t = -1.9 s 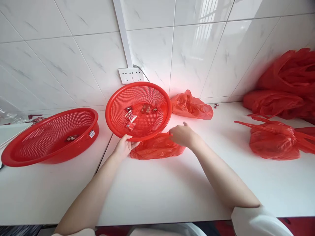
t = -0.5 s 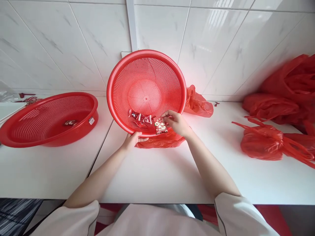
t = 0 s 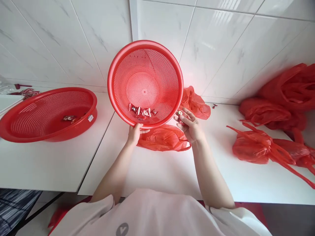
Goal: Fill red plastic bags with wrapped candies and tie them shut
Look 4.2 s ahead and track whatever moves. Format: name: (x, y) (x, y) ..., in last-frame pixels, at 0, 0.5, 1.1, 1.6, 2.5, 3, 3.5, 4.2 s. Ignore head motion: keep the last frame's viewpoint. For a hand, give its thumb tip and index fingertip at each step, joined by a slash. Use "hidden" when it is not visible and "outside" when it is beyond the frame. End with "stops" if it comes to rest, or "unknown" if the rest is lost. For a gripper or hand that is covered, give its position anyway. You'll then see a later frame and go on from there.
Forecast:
red plastic colander basket: (145, 85) (146, 84) (148, 88) (137, 88) (143, 85) (139, 82) (155, 89) (147, 84)
brown patterned wrapped candy: (181, 117) (159, 133) hidden hidden hidden hidden hidden hidden
dark wrapped candy: hidden hidden (150, 120) (156, 132) (156, 132) hidden hidden hidden
red and white wrapped candy: hidden hidden hidden (141, 111) (155, 122) (154, 135) stops
small dark red wrapped candy: hidden hidden (135, 105) (135, 105) (135, 105) (135, 105) (152, 119) hidden
small red wrapped candy: hidden hidden hidden (152, 105) (152, 105) (152, 105) (152, 105) (159, 108)
right hand: (182, 115)/(184, 108) (165, 127)/(162, 126) (153, 121)/(150, 117) (158, 123)/(156, 124) (153, 127)/(148, 123) (157, 121)/(154, 121) (153, 127)/(147, 124) (159, 118)/(157, 114)

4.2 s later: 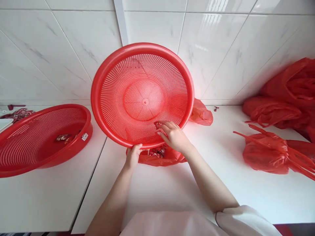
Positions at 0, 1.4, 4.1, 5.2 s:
red plastic colander basket: (143, 96) (133, 99) (38, 150) (38, 150)
left hand: (142, 143)/(142, 136) (116, 142)/(123, 134) (121, 141)/(123, 143) (168, 137)/(167, 118)
right hand: (159, 133)/(156, 128) (164, 131)/(165, 126) (139, 161)/(133, 162) (196, 119)/(189, 105)

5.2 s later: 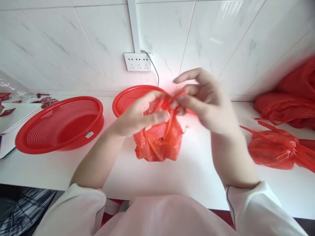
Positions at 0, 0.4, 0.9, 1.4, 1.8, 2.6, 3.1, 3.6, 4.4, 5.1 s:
red plastic bag: (159, 134) (158, 136) (150, 130) (157, 122) (159, 123) (171, 120) (172, 132) (227, 130) (249, 127) (249, 127)
red plastic bag: hidden hidden hidden hidden hidden hidden hidden hidden (196, 98) (248, 85)
bundle of red plastic bags: (196, 98) (196, 98) (196, 98) (196, 98) (196, 98) (196, 98) (196, 98) (196, 98) (194, 97) (190, 117)
left hand: (163, 103)/(165, 93) (161, 105)/(159, 118) (159, 109)/(166, 111) (155, 116)/(159, 115) (158, 119)/(159, 119) (134, 106)/(134, 120) (139, 106)/(141, 103) (141, 109)/(141, 108) (151, 115)/(153, 114) (158, 115)/(160, 114)
right hand: (189, 93)/(184, 81) (165, 109)/(161, 104) (168, 129)/(164, 129) (162, 108)/(157, 100) (161, 107)/(163, 103) (218, 84)/(199, 98) (166, 136)/(161, 118) (233, 128)/(230, 125) (195, 101)/(192, 103) (263, 97)/(252, 93)

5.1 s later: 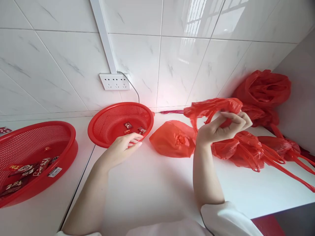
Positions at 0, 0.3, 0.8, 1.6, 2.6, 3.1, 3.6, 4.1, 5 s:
red plastic bag: (214, 109) (154, 134) (113, 137) (146, 124) (157, 157) (141, 169) (151, 173) (146, 169) (148, 169)
bundle of red plastic bags: (173, 139) (173, 139) (177, 136) (174, 120) stops
left hand: (141, 142)/(144, 138) (152, 148)/(150, 127) (117, 123)/(114, 129) (105, 136)/(103, 119) (129, 166)/(129, 161) (147, 168)/(149, 173) (146, 176)/(143, 173) (135, 171)/(131, 176) (134, 181)/(144, 163)
right hand: (227, 118)/(218, 116) (153, 160)/(143, 166) (166, 139)/(167, 136) (169, 125)/(169, 127) (189, 149)/(192, 150) (157, 169)/(148, 171) (196, 179)/(185, 187) (153, 162)/(151, 158) (169, 173)/(154, 154)

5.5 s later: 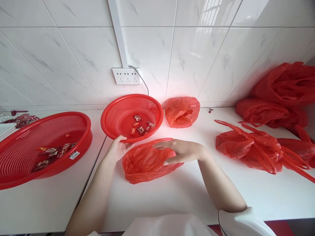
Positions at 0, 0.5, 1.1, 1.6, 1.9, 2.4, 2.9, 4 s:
red plastic colander basket: (132, 118) (139, 109) (141, 110) (134, 109) (136, 109) (142, 108) (138, 107) (137, 107)
brown candy with round logo: hidden hidden hidden (161, 141) (164, 162) stops
maroon candy with round logo: hidden (146, 132) (146, 132) (146, 132) (146, 132) (150, 140) (155, 143) (155, 158)
orange-red wrapped candy: hidden hidden hidden (141, 133) (141, 133) (141, 133) (141, 133) (149, 141)
left hand: (128, 137)/(132, 135) (138, 147)/(144, 145) (141, 149)/(147, 143) (137, 146)/(142, 142) (137, 146)/(142, 142) (139, 148)/(143, 143) (137, 146)/(141, 142) (137, 146)/(141, 141)
right hand: (168, 164)/(155, 147) (168, 141)/(162, 134) (152, 153)/(151, 131) (162, 138)/(160, 138) (161, 136)/(161, 138) (150, 150)/(145, 141) (155, 137)/(152, 136) (152, 137)/(151, 140)

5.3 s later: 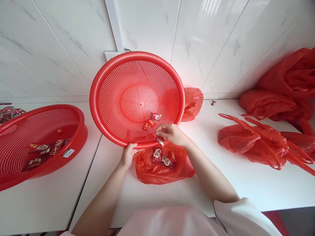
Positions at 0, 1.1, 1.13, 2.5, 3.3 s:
red plastic colander basket: (137, 100) (139, 102) (139, 103) (149, 106) (140, 104)
dark red wrapped candy: (161, 141) (165, 154) stops
orange-red wrapped candy: (148, 125) (148, 161) stops
pink and white wrapped candy: (156, 117) (156, 117) (156, 117) (157, 129) (156, 141)
right hand: (157, 132)/(157, 134) (155, 137)/(150, 137) (154, 137)/(150, 137) (156, 135)/(154, 128) (156, 139)/(155, 139)

